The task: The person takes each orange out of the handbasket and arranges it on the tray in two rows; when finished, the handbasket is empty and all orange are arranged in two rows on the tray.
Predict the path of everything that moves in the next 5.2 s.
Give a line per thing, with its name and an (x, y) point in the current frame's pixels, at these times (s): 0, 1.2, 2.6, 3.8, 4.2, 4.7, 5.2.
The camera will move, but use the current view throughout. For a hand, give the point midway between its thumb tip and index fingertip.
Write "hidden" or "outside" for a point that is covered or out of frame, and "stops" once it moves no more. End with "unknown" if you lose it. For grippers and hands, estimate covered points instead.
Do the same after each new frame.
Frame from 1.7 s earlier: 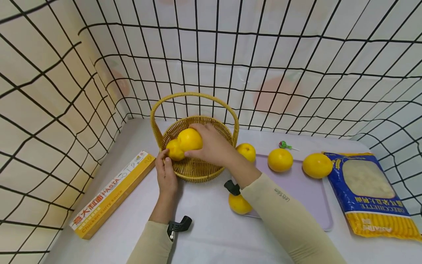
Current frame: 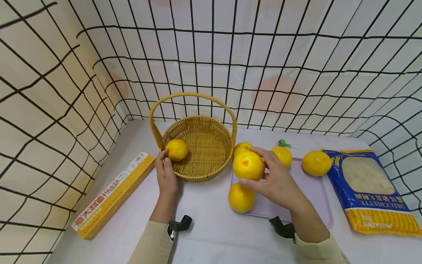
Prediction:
yellow orange: (249, 166) (276, 187) (285, 206) stops
right hand: (246, 163) (273, 182) (282, 202) (281, 192) (278, 186) (259, 183) (232, 180)

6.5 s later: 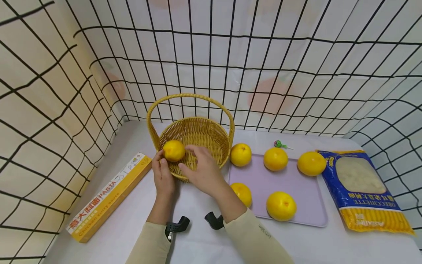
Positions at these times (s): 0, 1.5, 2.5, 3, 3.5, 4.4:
right hand: (186, 156) (177, 147) (174, 149) (174, 150) (174, 148) (175, 145)

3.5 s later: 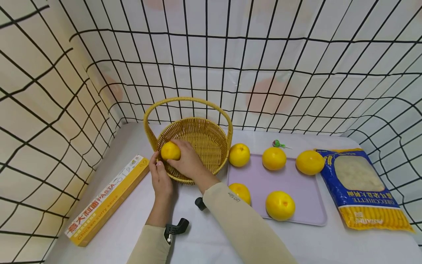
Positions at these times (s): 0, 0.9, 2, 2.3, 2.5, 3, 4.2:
yellow orange: (171, 152) (171, 148) (177, 146) (183, 147) (188, 148) (208, 155) (261, 163)
right hand: (173, 150) (174, 147) (179, 145) (184, 147) (190, 148) (210, 154) (266, 159)

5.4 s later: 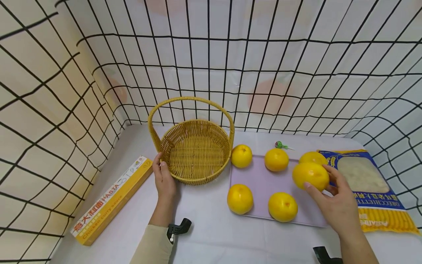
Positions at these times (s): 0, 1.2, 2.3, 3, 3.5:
yellow orange: (311, 177) (323, 205) (323, 208) stops
right hand: (316, 172) (324, 197) (324, 199) (325, 200) (327, 192)

